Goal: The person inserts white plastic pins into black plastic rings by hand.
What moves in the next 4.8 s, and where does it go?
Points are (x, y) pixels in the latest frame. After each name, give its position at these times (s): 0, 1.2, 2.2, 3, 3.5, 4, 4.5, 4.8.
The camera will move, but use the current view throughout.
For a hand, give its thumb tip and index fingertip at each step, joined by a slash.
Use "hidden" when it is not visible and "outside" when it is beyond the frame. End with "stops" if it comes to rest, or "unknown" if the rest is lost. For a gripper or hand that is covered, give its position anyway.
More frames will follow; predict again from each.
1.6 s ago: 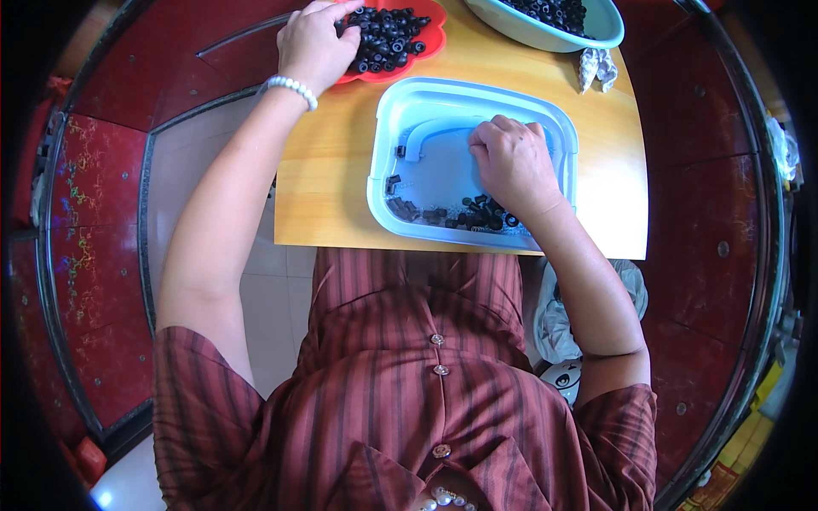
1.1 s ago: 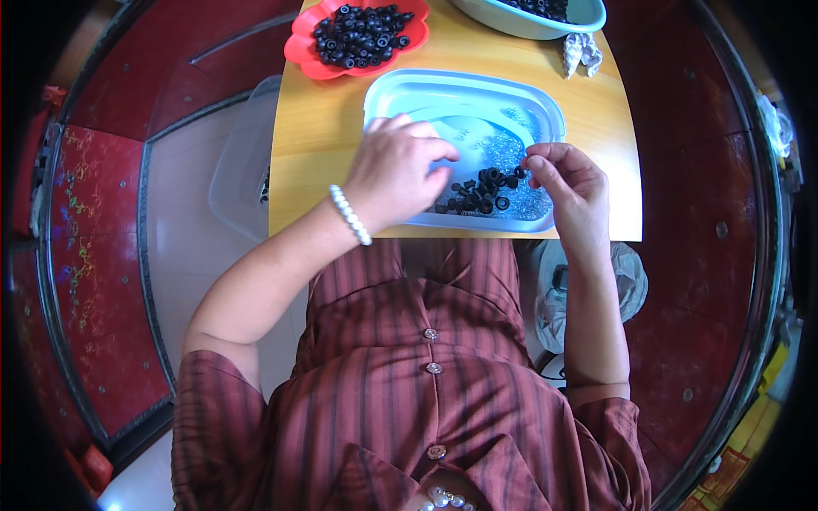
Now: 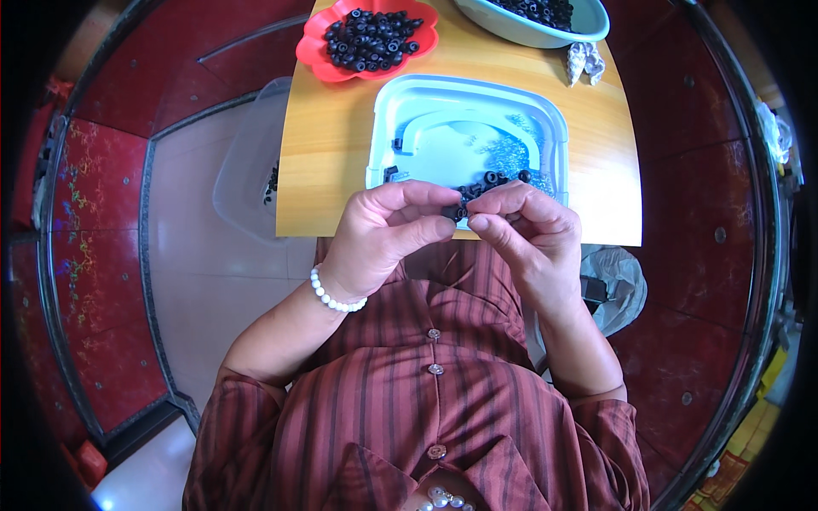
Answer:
black plastic ring: (452, 212) (363, 194) (417, 240) (421, 244) (435, 280) (431, 191) hidden hidden
small black plastic insert: hidden hidden (447, 242) (436, 250) (448, 284) hidden hidden hidden
left hand: (447, 223)/(453, 191) (347, 197)/(363, 178) (395, 245)/(414, 211) (406, 248)/(422, 219) (429, 292)/(441, 261) (420, 185)/(429, 159) (365, 13)/(364, 1) (452, 139)/(458, 131)
right hand: (479, 216)/(480, 207) (410, 145)/(409, 135) (470, 236)/(460, 225) (451, 248)/(451, 236) (457, 285)/(438, 263) (462, 227)/(451, 215) (485, 139)/(488, 134) (500, 138)/(503, 137)

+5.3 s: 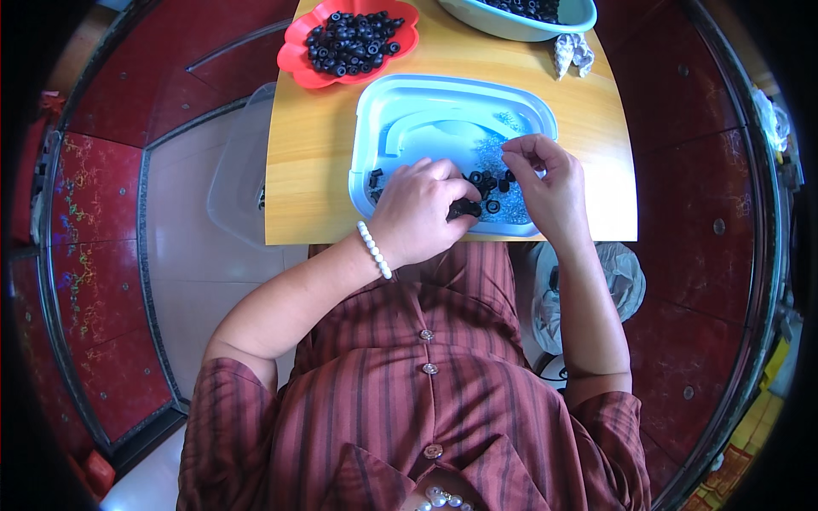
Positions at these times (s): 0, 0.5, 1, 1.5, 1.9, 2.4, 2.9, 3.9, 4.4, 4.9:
black plastic ring: hidden hidden (469, 194) (445, 188) (434, 197) (438, 214) (418, 255) (383, 208) (404, 229) (404, 236)
small black plastic insert: hidden hidden hidden hidden hidden hidden hidden (412, 199) (421, 232) (417, 242)
small translucent white pin: hidden hidden hidden (463, 194) (457, 208) (451, 215) hidden hidden hidden hidden
left hand: (469, 213)/(472, 202) (470, 212)/(472, 201) (455, 187)/(458, 179) (446, 199)/(452, 168) (431, 209)/(440, 177) (423, 221)/(439, 189) (409, 255)/(429, 234) (363, 212)/(382, 184) (380, 233)/(402, 199) (392, 236)/(407, 206)
right hand: (514, 156)/(513, 149) (519, 171)/(517, 163) (499, 190)/(496, 180) (483, 196)/(479, 186) (486, 208)/(482, 200) (470, 219)/(471, 209) (431, 253)/(440, 242) (428, 199)/(430, 186) (446, 233)/(452, 222) (435, 242)/(444, 232)

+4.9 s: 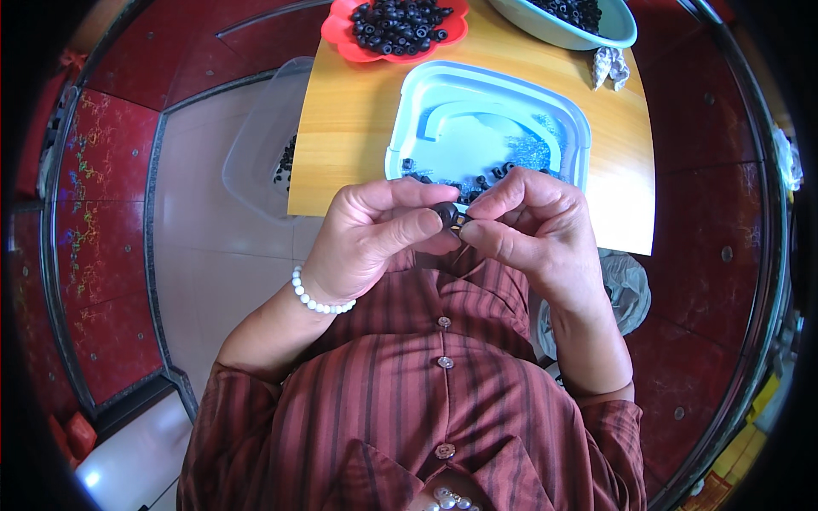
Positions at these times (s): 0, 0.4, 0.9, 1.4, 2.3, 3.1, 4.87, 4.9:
black plastic ring: (445, 216) (449, 233) (450, 240) (452, 236) hidden hidden hidden hidden
small black plastic insert: (461, 222) (466, 239) (464, 247) (464, 241) hidden hidden hidden hidden
black plastic ring: hidden hidden hidden hidden hidden (446, 146) (387, 217) (386, 210)
left hand: (433, 215)/(451, 187) (442, 233)/(461, 207) (434, 253)/(461, 221) (448, 241)/(462, 216) (505, 174)/(506, 159) (442, 146)/(458, 131) (374, 222)/(401, 198) (371, 214)/(398, 191)
right hand: (479, 225)/(490, 215) (480, 238)/(464, 218) (476, 256)/(458, 231) (475, 239)/(453, 234) (553, 141)/(548, 132) (516, 140)/(514, 138) (469, 191)/(469, 183) (470, 186)/(469, 179)

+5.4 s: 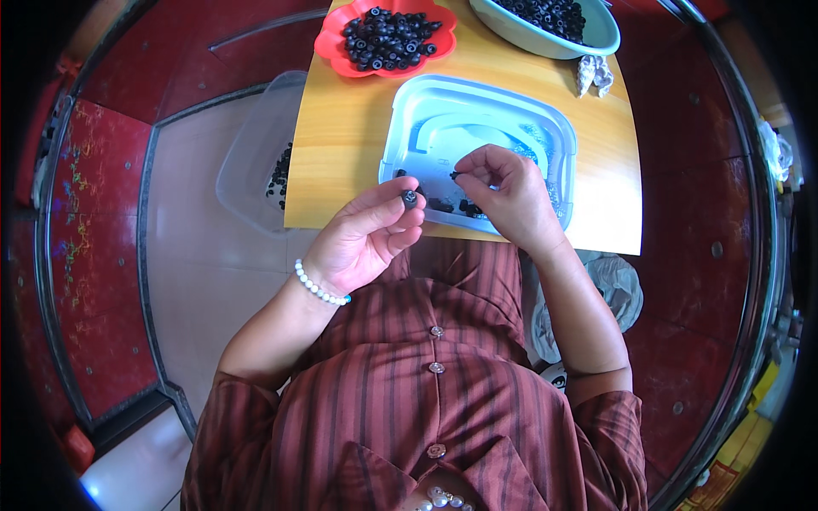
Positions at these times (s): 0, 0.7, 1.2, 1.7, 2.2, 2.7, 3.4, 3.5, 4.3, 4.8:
black plastic ring: (409, 198) (445, 219) (441, 231) (443, 261) (394, 91) hidden hidden hidden hidden hidden
small black plastic insert: (455, 175) (464, 221) (457, 234) (457, 265) hidden hidden hidden hidden hidden hidden
black plastic ring: hidden hidden hidden hidden hidden hidden hidden hidden (461, 198) (442, 224)
small translucent white pin: hidden hidden hidden hidden hidden hidden hidden hidden (492, 214) (474, 234)
left hand: (391, 198)/(411, 179) (426, 227)/(442, 193) (428, 237)/(444, 210) (439, 282)/(453, 247) (388, 96)/(390, 73) (385, 35)/(385, 19) (471, 180)/(481, 174) (486, 186)/(492, 176) (457, 206)/(474, 180) (422, 218)/(446, 192)
right hand: (471, 177)/(469, 172) (484, 213)/(477, 208) (475, 228)/(464, 219) (473, 261)/(447, 249) (473, 175)/(465, 168) (456, 145)/(456, 140) (541, 186)/(537, 178) (541, 188)/(537, 180) (513, 214)/(509, 206) (496, 236)/(493, 223)

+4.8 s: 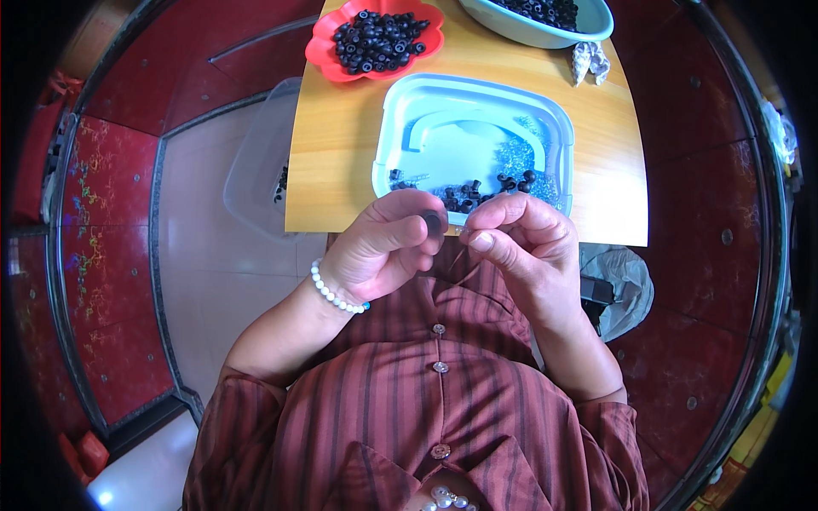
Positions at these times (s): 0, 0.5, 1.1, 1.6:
black plastic ring: (431, 224) (435, 250) (367, 209) (385, 199)
left hand: (410, 218)/(434, 191) (432, 257)/(441, 229) (355, 210)/(368, 195) (368, 203)/(383, 181)
right hand: (484, 233)/(481, 220) (453, 259)/(461, 247) (411, 175)/(415, 171) (431, 183)/(427, 178)

